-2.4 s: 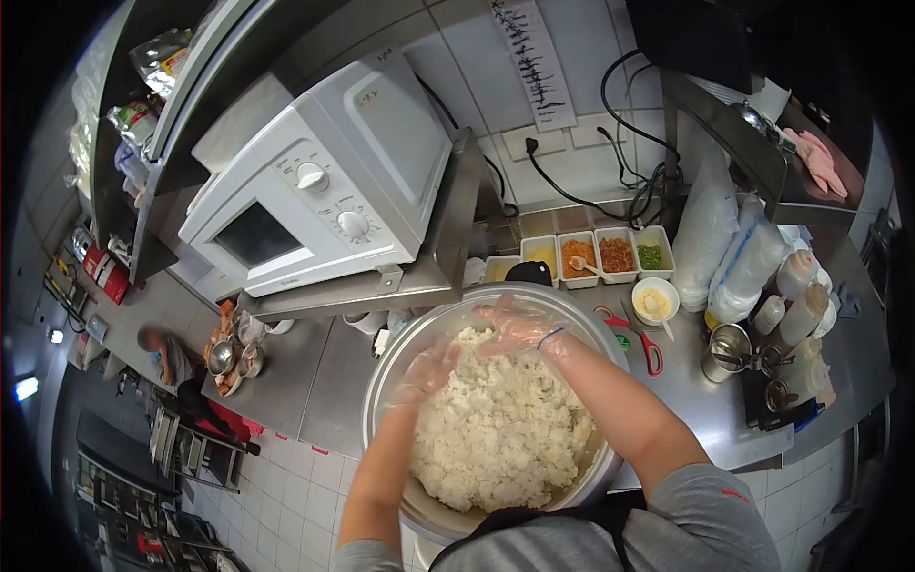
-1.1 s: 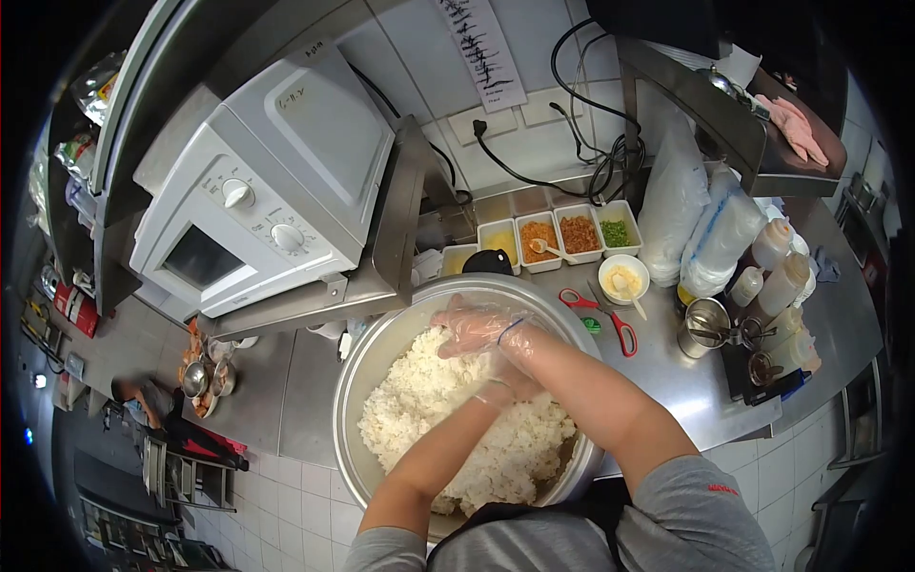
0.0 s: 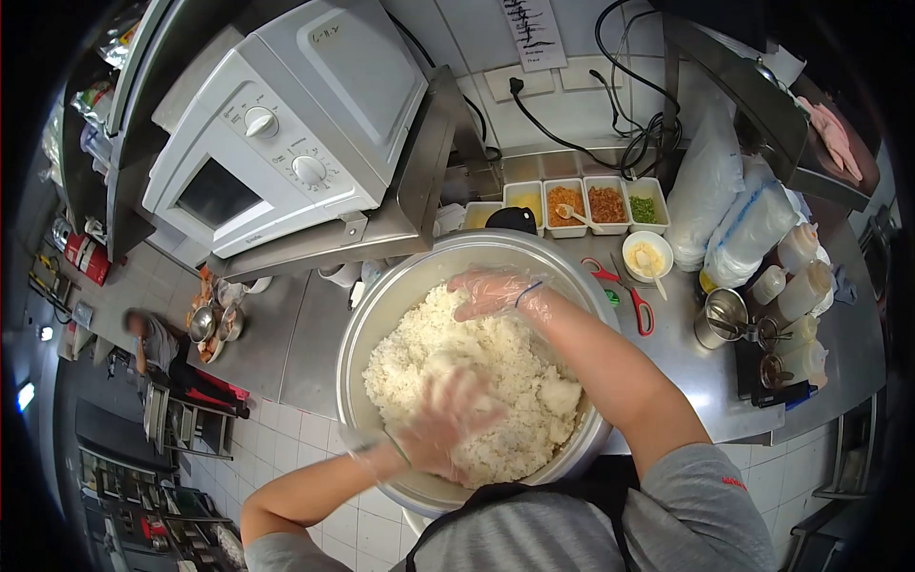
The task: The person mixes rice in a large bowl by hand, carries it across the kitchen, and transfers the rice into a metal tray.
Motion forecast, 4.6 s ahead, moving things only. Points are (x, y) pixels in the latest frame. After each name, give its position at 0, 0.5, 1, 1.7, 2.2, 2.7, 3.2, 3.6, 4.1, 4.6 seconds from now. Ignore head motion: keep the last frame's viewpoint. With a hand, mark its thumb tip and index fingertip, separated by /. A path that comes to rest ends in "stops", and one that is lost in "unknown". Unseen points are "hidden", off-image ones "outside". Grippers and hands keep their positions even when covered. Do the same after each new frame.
left hand: (473, 446)/(503, 403) (495, 406)/(531, 378) (436, 329)/(421, 312) (515, 418)/(521, 401) (504, 426)/(515, 361) (570, 386)/(579, 359) (450, 357)/(436, 323) (481, 447)/(510, 383) (457, 354)/(452, 322) (435, 375)/(425, 346)
right hand: (460, 321)/(453, 289) (465, 338)/(455, 309) (462, 320)/(455, 290) (460, 323)/(454, 295) (461, 329)/(453, 298) (466, 332)/(459, 305) (464, 317)/(459, 288) (464, 331)/(456, 305) (458, 324)/(453, 297) (449, 331)/(439, 302)

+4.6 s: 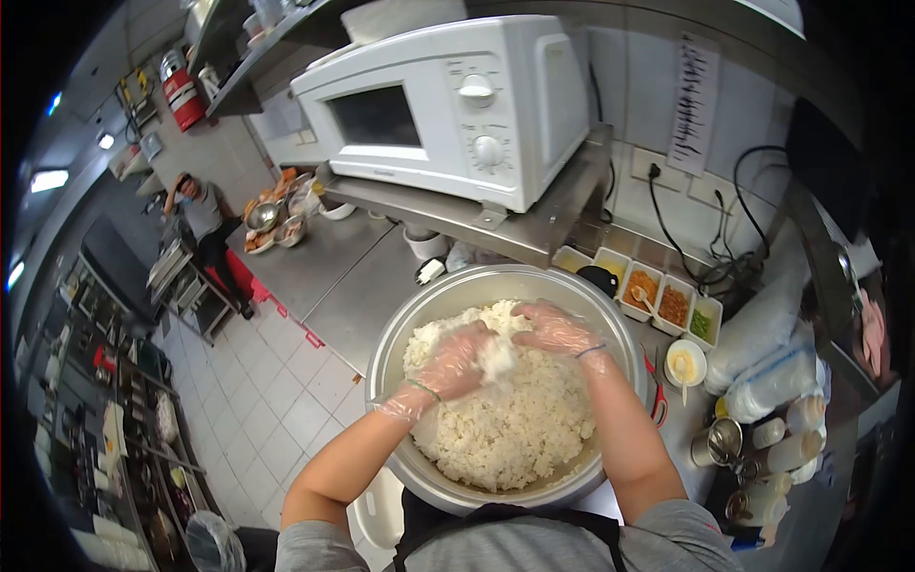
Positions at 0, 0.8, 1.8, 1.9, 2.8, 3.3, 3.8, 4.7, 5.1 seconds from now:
large round metal rice pot: (503, 386) (508, 402) (504, 422) (503, 423) (396, 555) outside (210, 539) (160, 437) (156, 398)
mass of cooked white rice: (500, 400) (488, 408) (481, 441) (475, 443) outside outside (186, 554) (140, 437) (138, 397)
left hand: (488, 370)/(492, 343) (390, 412)/(374, 391) (376, 446)/(374, 428) (374, 446)/(370, 428) outside outside outside (132, 469)/(138, 476) (130, 426)/(133, 429)
right hand: (515, 341)/(516, 314) (586, 313)/(595, 290) (595, 307)/(601, 294) (590, 303)/(595, 292) (420, 513)/(424, 491) (282, 542)/(280, 527) (179, 485)/(180, 471) (141, 390)/(148, 384) (144, 359)/(151, 353)

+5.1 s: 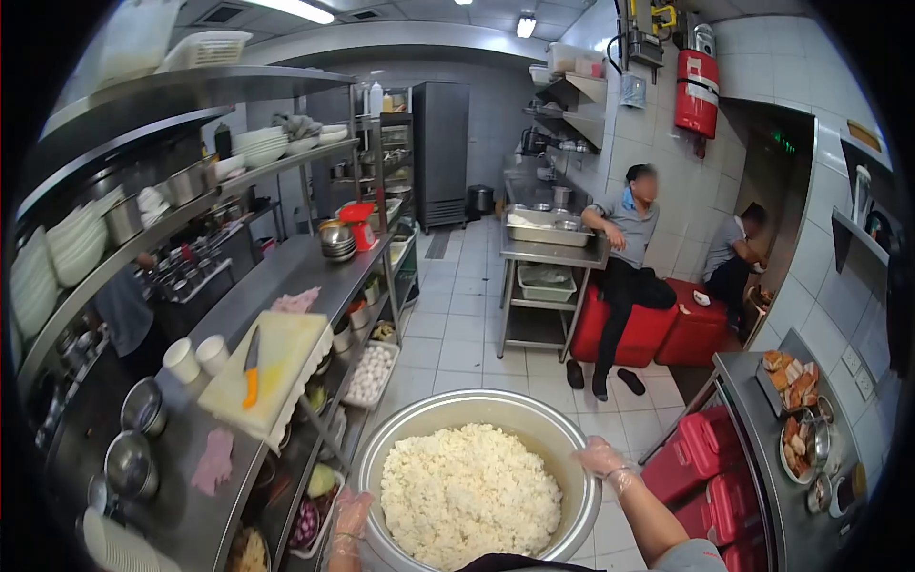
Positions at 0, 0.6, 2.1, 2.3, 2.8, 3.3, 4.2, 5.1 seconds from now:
large round metal rice pot: (478, 486) (478, 325) (450, 208) (459, 196) (480, 176) (501, 174) (516, 198) (518, 191)
mass of cooked white rice: (469, 493) (473, 361) (448, 232) (455, 219) (476, 197) (501, 195) (515, 195) (515, 195)
steel container with minced yellow garlic: hidden (545, 219) (545, 219) (545, 219) (545, 219) (545, 219) (545, 219) (544, 199)
left hand: (370, 500)/(365, 494) (403, 343)/(404, 346) (410, 213)/(410, 214) (421, 197)/(421, 199) (447, 172)/(447, 174) (481, 162)/(480, 166) (501, 174)/(503, 177) (504, 171)/(503, 175)
right hand: (574, 456)/(587, 452) (540, 304)/(547, 309) (481, 198)/(488, 204) (488, 190)/(494, 196) (508, 177)/(509, 177) (527, 186)/(527, 186) (531, 179)/(532, 184) (545, 197)/(544, 196)

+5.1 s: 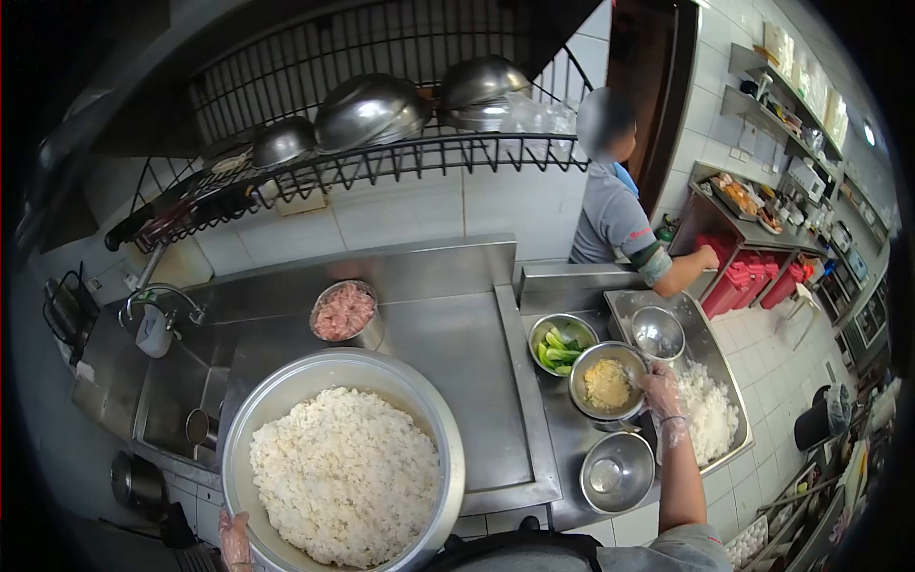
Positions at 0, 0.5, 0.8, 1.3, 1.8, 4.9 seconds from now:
steel container with minced yellow garlic: (609, 382) (456, 328) (411, 306) stops
empty steel bowl: (618, 472) (618, 472) (618, 472) (614, 471) (562, 413) hidden
right hand: (644, 377)/(644, 378) (487, 331)/(488, 325) (438, 329)/(438, 329) (631, 449)/(630, 435) (596, 407)/(595, 391) unknown

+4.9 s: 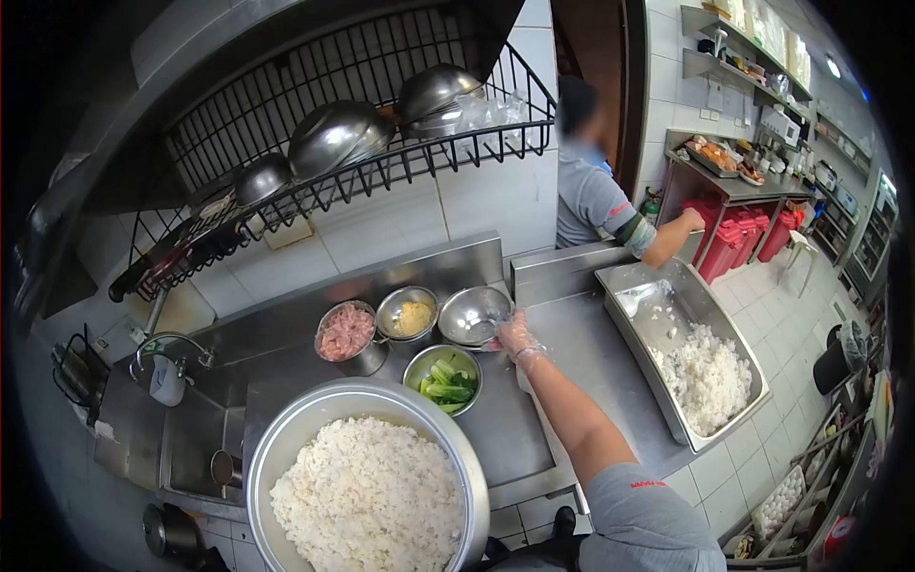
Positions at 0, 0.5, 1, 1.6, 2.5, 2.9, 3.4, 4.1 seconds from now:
large round metal rice pot: hidden hidden hidden (654, 396) (743, 320) (762, 309) (786, 287) (783, 279)
mass of cooked white rice: (367, 496) hidden hidden (646, 400) (701, 359) (713, 341) (673, 357) (669, 349)

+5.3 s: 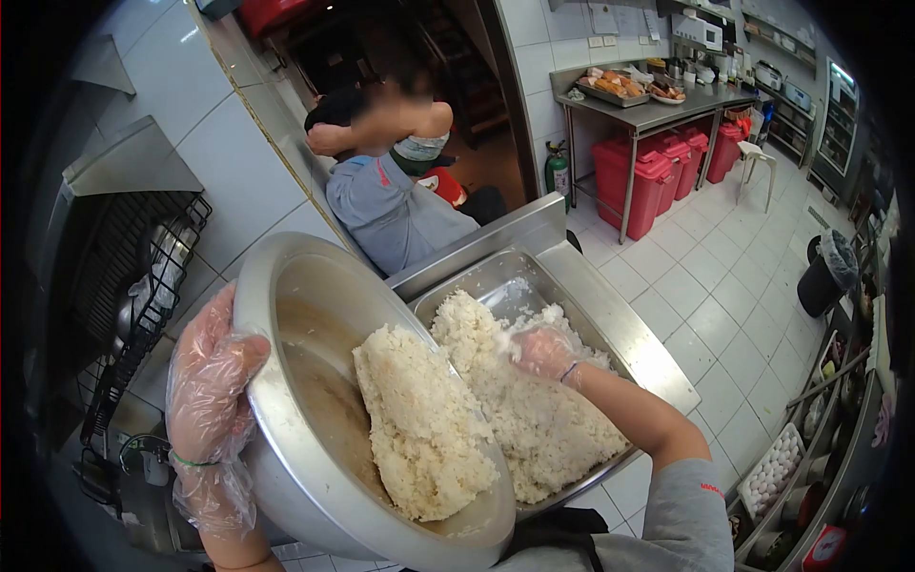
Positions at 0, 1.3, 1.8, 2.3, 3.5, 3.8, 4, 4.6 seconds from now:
large round metal rice pot: (369, 400) (356, 336) (357, 346) (353, 401) (355, 397) (357, 409) (358, 406) (377, 379)
mass of cooked white rice: (423, 422) (414, 363) (413, 368) (433, 414) (405, 427) (413, 437) (417, 436) (440, 424)
white plastic rice paddle: hidden (470, 297) (487, 283) (482, 326) hidden hidden hidden hidden
left hand: (263, 336)/(274, 276) (270, 299)/(274, 251) (276, 296)/(280, 250) (347, 348)/(332, 255) (286, 347)/(288, 284) (285, 359)/(282, 362) (302, 367)/(295, 364) (328, 373)/(318, 360)
right hand: (513, 359)/(517, 337) (484, 307)/(481, 303) (521, 306)/(516, 303) (361, 355)/(364, 348) (509, 384)/(511, 361) (496, 334)/(501, 328) (420, 335)/(425, 333) (408, 497)/(412, 487)

